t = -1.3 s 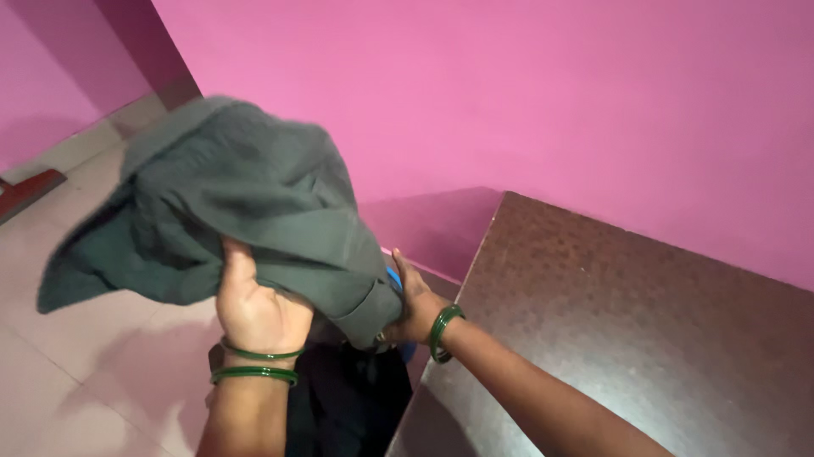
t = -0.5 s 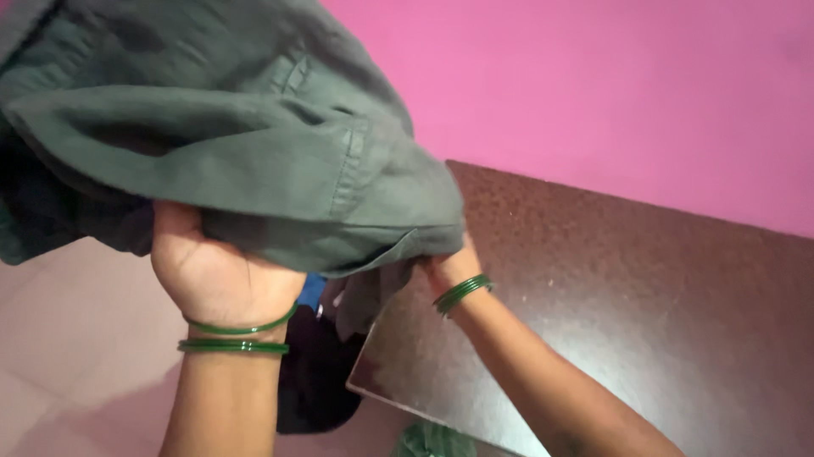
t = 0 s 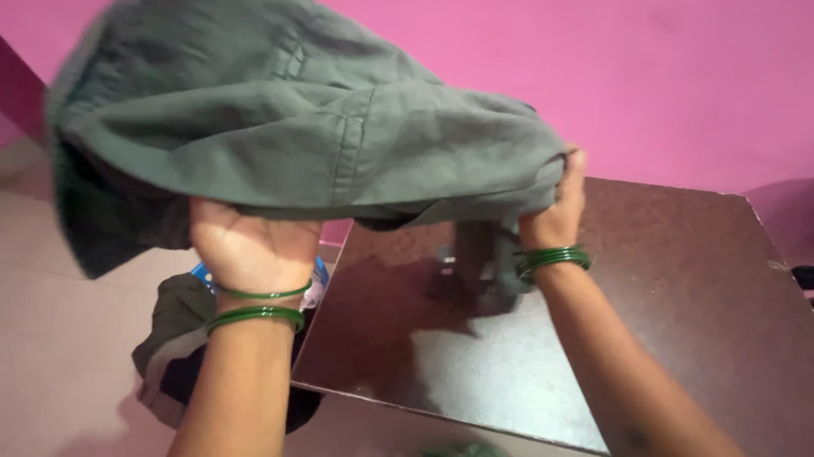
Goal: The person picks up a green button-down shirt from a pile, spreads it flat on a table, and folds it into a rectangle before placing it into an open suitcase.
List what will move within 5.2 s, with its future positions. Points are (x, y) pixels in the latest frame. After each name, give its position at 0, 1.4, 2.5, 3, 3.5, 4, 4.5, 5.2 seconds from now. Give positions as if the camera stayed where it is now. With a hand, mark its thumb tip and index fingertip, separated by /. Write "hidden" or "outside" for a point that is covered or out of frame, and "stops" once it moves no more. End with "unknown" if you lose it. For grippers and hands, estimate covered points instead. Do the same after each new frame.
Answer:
green button-down shirt: (318, 146) (514, 317) (532, 290) (535, 292) (528, 317) (533, 312) stops
left hand: (201, 155)/(251, 116) (409, 293)/(400, 269) (428, 282)/(435, 273) (402, 319)/(410, 314) (423, 370)/(431, 367) (442, 353)/(457, 349) (393, 306)/(396, 263) (468, 368)/(487, 339)
right hand: (531, 163)/(546, 150) (529, 354)/(518, 313) (631, 298)/(608, 277) (635, 382)/(607, 358) (576, 415)/(554, 384) (559, 403)/(549, 355) (588, 357)/(585, 337) (651, 382)/(644, 364)

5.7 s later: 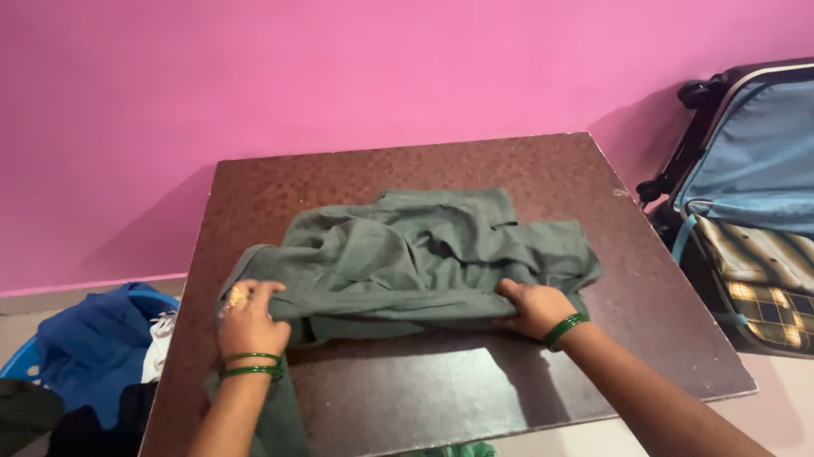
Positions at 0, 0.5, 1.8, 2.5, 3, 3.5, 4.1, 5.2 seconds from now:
green button-down shirt: (407, 269) (404, 280) (380, 186) (401, 275) (403, 279) (407, 289) stops
left hand: (274, 321)/(279, 289) (317, 330)/(312, 291) (236, 254)/(259, 216) (342, 368)/(351, 339) (344, 328)/(336, 294) (352, 352)/(344, 314) (354, 356)/(348, 317) (356, 365)/(350, 325)
right hand: (504, 318)/(502, 289) (500, 293)/(481, 268) (532, 175)/(509, 168) (559, 292)/(550, 267) (496, 292)/(499, 258) (522, 312)/(521, 277) (529, 324)/(528, 285) (522, 285)/(522, 254)

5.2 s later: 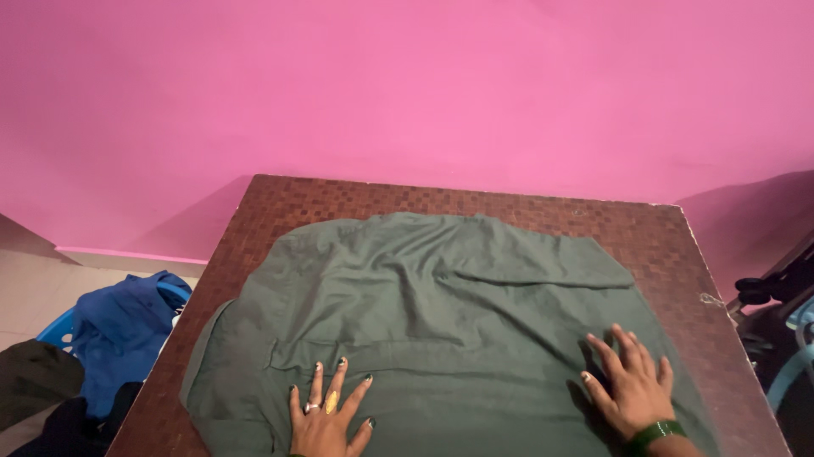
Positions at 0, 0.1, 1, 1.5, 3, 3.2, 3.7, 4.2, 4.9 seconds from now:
green button-down shirt: (445, 349) (444, 348) (442, 348) (443, 349) (446, 364) (448, 371) (441, 366) (455, 386) (462, 387)
left hand: (366, 426)/(368, 376) (366, 425)/(368, 375) (367, 427)/(369, 377) (366, 427)/(369, 377) (378, 447)/(381, 398) (368, 435)/(372, 388) (398, 398)/(404, 353) (402, 417)/(411, 381) (416, 350)/(401, 334)
right hand: (584, 376)/(591, 335) (577, 373)/(579, 329) (582, 375)/(583, 332) (583, 374)/(584, 333) (602, 398)/(604, 355) (611, 410)/(612, 377) (582, 378)/(579, 333) (620, 397)/(613, 362) (586, 352)/(569, 336)

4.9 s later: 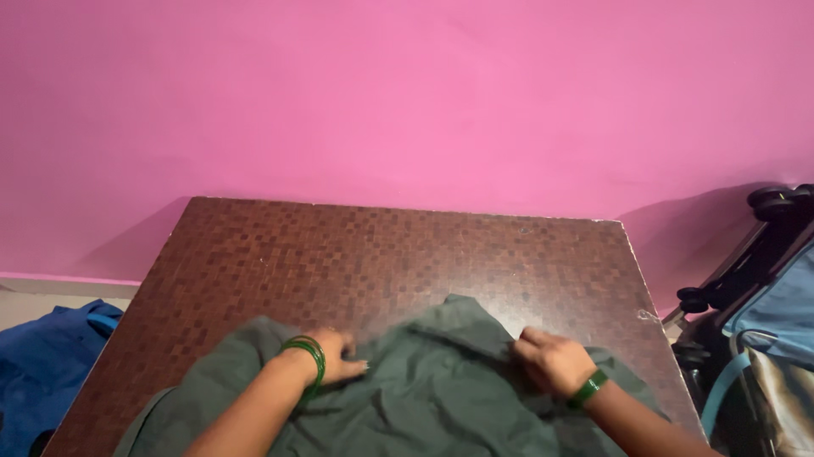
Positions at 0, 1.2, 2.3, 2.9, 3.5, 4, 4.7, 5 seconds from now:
green button-down shirt: (407, 406) (409, 385) (409, 349) (405, 348) (394, 337) (391, 342) (395, 343) (397, 348)
left hand: (359, 370)/(347, 353) (288, 237)/(266, 237) (330, 284)/(316, 256) (349, 357)/(337, 318) (353, 366)/(338, 327) (340, 353)/(326, 316) (326, 417)/(314, 376) (275, 415)/(266, 381)
right hand: (530, 364)/(514, 349) (568, 290)/(565, 273) (523, 311)/(536, 279) (516, 361)/(529, 321) (510, 390)/(520, 341) (510, 357)/(518, 317) (538, 411)/(550, 362) (549, 398)/(570, 355)

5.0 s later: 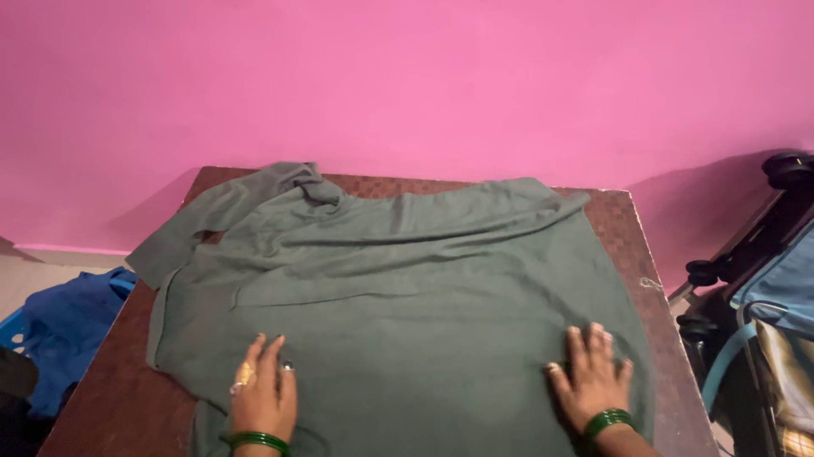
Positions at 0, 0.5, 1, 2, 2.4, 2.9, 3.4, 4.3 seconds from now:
green button-down shirt: (404, 315) (407, 314) (421, 314) (426, 312) (427, 312) (424, 309) (416, 315) (406, 309)
left hand: (287, 372)/(278, 341) (242, 406)/(200, 392) (246, 405)/(244, 406) (238, 414)/(247, 398) (210, 431)/(229, 387) (239, 410)/(238, 381) outside/(240, 443) (258, 350)/(239, 318)
right hand: (552, 368)/(574, 326) (543, 333)/(574, 306) (375, 433)/(348, 391) (270, 422)/(292, 369) (302, 402)/(307, 345) (317, 349)/(320, 311) (339, 407)/(339, 357) (431, 360)/(428, 323)

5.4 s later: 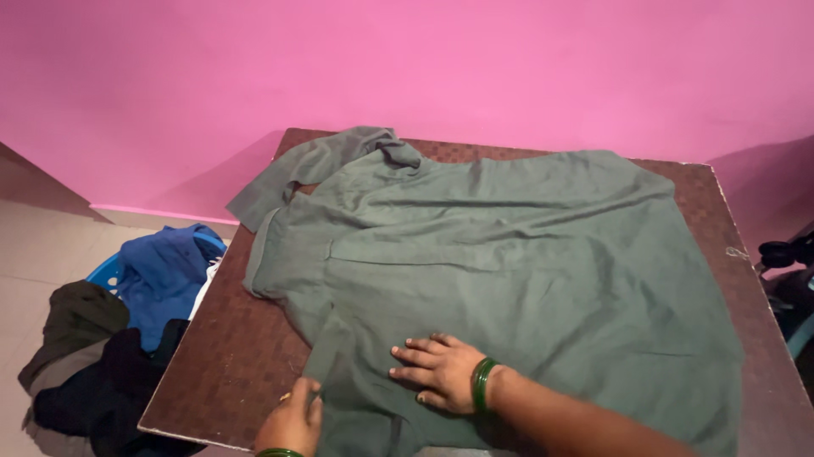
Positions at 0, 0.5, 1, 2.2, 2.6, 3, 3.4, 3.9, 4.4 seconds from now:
green button-down shirt: (483, 292) (482, 295) (479, 293) (461, 297) (468, 300) (461, 292) (467, 280) (462, 277) (455, 270)
left hand: (317, 400)/(313, 383) (336, 370)/(326, 349) (355, 378)/(347, 335) (402, 343)/(396, 303) (423, 377)/(426, 332) (411, 312)/(407, 275) (418, 326)/(418, 289) (423, 258)/(418, 227) (420, 230)/(413, 204)
right hand: (422, 400)/(394, 374) (406, 429)/(376, 399) (503, 346)/(510, 306) (616, 356)/(636, 318) (660, 390)/(692, 355) (526, 312)/(525, 277) (547, 310)/(548, 272) (538, 245)/(540, 215) (575, 206)/(585, 196)

